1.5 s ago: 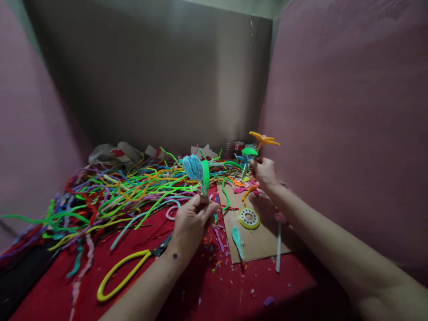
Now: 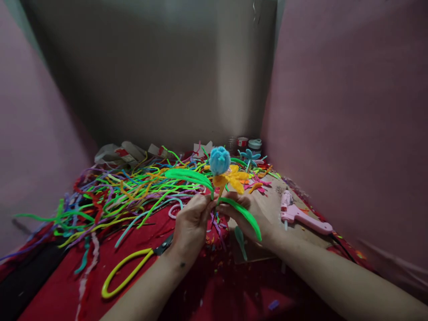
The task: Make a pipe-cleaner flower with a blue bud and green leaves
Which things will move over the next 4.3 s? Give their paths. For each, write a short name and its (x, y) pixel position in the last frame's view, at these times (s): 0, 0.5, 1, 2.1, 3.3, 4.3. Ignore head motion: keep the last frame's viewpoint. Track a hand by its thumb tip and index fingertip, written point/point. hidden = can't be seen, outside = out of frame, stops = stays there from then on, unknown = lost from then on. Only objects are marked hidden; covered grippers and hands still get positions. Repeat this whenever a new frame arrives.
blue bud pipe-cleaner flower with green leaf: (218, 166) (217, 162) (200, 156) (185, 148) (186, 150) (178, 149)
orange pipe-cleaner flower with green leaf: (229, 182) (223, 179) (213, 174) (197, 164) (193, 162) (186, 159)
open-petalled blue pipe-cleaner flower with green leaf: (249, 158) (249, 158) (249, 158) (249, 158) (280, 132) (252, 147)
left hand: (216, 202)/(218, 214) (218, 205)/(219, 212) (217, 201)/(209, 216) (212, 199)/(209, 202) (204, 195)/(200, 204) (203, 192)/(199, 194)
right hand: (214, 211)/(217, 212) (217, 209)/(214, 209) (213, 214)/(212, 221) (220, 204)/(219, 205) (247, 167)/(249, 168) (237, 170)/(240, 175)

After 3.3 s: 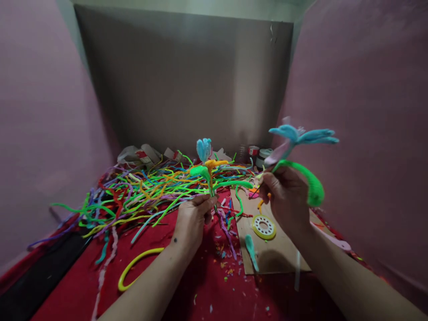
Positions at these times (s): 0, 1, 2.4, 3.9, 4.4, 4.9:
blue bud pipe-cleaner flower with green leaf: (205, 155) (199, 153) (251, 168) (255, 165) (250, 163) (248, 162)
orange pipe-cleaner flower with green leaf: (215, 167) (207, 163) (249, 186) (255, 185) (247, 180) (244, 179)
open-petalled blue pipe-cleaner flower with green leaf: (298, 143) (267, 156) (224, 168) (215, 171) (199, 178) (208, 174)
left hand: (219, 199)/(214, 208) (219, 196)/(214, 198) (233, 215)/(228, 225) (235, 214)/(229, 215) (233, 209)/(231, 211) (229, 209)/(227, 216)
right hand: (264, 174)/(265, 176) (252, 177)/(254, 182) (235, 205)/(233, 207) (240, 205)/(234, 202) (232, 205)/(230, 203) (232, 204)/(232, 203)

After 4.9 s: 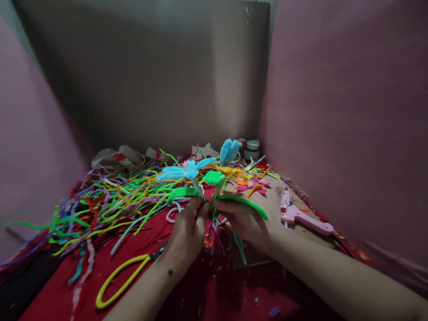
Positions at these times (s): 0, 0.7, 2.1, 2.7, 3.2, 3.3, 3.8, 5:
blue bud pipe-cleaner flower with green leaf: (228, 156) (230, 152) (234, 153) (206, 136) (205, 141) (202, 142) (189, 147) (202, 142)
orange pipe-cleaner flower with green leaf: (225, 174) (229, 173) (232, 171) (205, 158) (204, 161) (203, 161) (194, 162) (205, 164)
open-petalled blue pipe-cleaner flower with green leaf: (187, 173) (195, 164) (208, 159) (179, 144) (182, 148) (186, 149) (185, 154) (181, 153)
yellow tape roll: (249, 220) (249, 220) (249, 220) (249, 220) (248, 219) (246, 218) (236, 210) hidden
left hand: (211, 207)/(210, 215) (214, 204)/(213, 213) (220, 205)/(218, 206) (204, 199)/(204, 208) (205, 198)/(202, 208) (205, 199)/(204, 205) (203, 197)/(203, 198) (213, 200)/(211, 202)
right hand: (214, 202)/(214, 201) (214, 202)/(214, 204) (216, 198)/(209, 204) (219, 195)/(213, 192) (249, 222)/(244, 219) (250, 220)/(240, 213) (237, 214)/(231, 197) (230, 210)/(222, 208)

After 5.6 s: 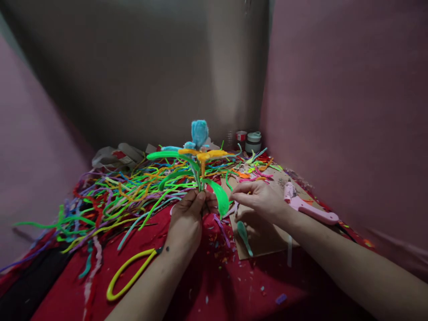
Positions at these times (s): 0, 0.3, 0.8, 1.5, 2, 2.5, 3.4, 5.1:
blue bud pipe-cleaner flower with green leaf: (199, 136) (221, 147) (233, 150) (244, 149) (246, 147) (251, 145) (236, 143) (230, 151)
orange pipe-cleaner flower with green leaf: (203, 158) (221, 163) (230, 166) (237, 167) (239, 174) (244, 169) (227, 164) (219, 163)
open-petalled blue pipe-cleaner flower with green leaf: (182, 148) (207, 154) (209, 159) (227, 155) (228, 154) (238, 151) (246, 162) (236, 164)
left hand: (212, 192)/(211, 197) (220, 197)/(223, 206) (222, 201)/(226, 206) (222, 202)/(222, 214) (222, 206)/(224, 216) (230, 209)/(226, 214) (227, 203)/(223, 213) unknown
right hand: (234, 197)/(233, 205) (221, 201)/(219, 214) (215, 198)/(216, 207) (221, 197)/(215, 194) (225, 205)/(216, 200) (226, 197)/(217, 191) (224, 198)/(215, 197) (224, 199)/(218, 199)

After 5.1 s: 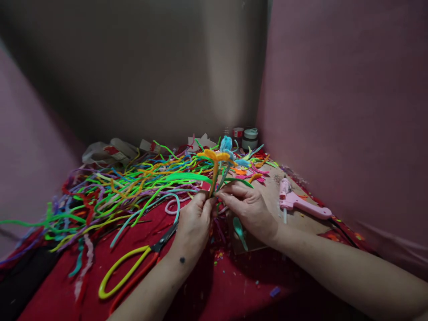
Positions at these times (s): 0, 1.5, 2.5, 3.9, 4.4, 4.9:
blue bud pipe-cleaner flower with green leaf: (226, 146) (231, 141) (239, 146) (248, 136) (246, 139) (249, 149)
orange pipe-cleaner flower with green leaf: (215, 159) (215, 161) (229, 161) (251, 162) (243, 160) (243, 166)
open-petalled blue pipe-cleaner flower with green leaf: (233, 160) (240, 159) (244, 160) (226, 142) (224, 142) (233, 151)

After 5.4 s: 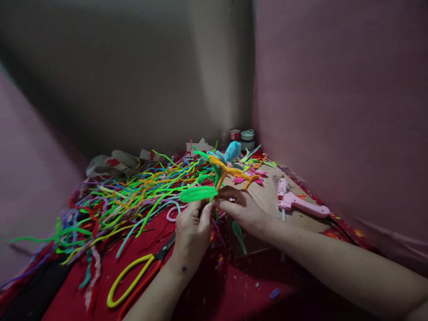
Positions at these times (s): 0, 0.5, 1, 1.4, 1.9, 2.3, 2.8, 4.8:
blue bud pipe-cleaner flower with green leaf: (232, 153) (222, 147) (231, 151) (221, 148) (218, 146) (224, 149) (221, 147) (215, 148)
orange pipe-cleaner flower with green leaf: (229, 171) (216, 166) (218, 169) (212, 167) (209, 165) hidden hidden (230, 171)
open-petalled blue pipe-cleaner flower with green leaf: (221, 158) (227, 160) (236, 167) (228, 164) (218, 160) (219, 163) (214, 161) (212, 162)
left hand: (213, 204)/(216, 204) (220, 203)/(216, 204) (216, 207)/(219, 212) (218, 202)/(216, 209) (220, 205)/(219, 212) (220, 207)/(221, 211) (223, 203)/(221, 211) (220, 204)/(210, 194)
right hand: (215, 202)/(210, 208) (216, 198)/(212, 204) (215, 198)/(212, 206) (212, 199)/(203, 205) (217, 196)/(212, 205) (220, 197)/(221, 207) (217, 196)/(214, 211) (216, 197)/(212, 200)

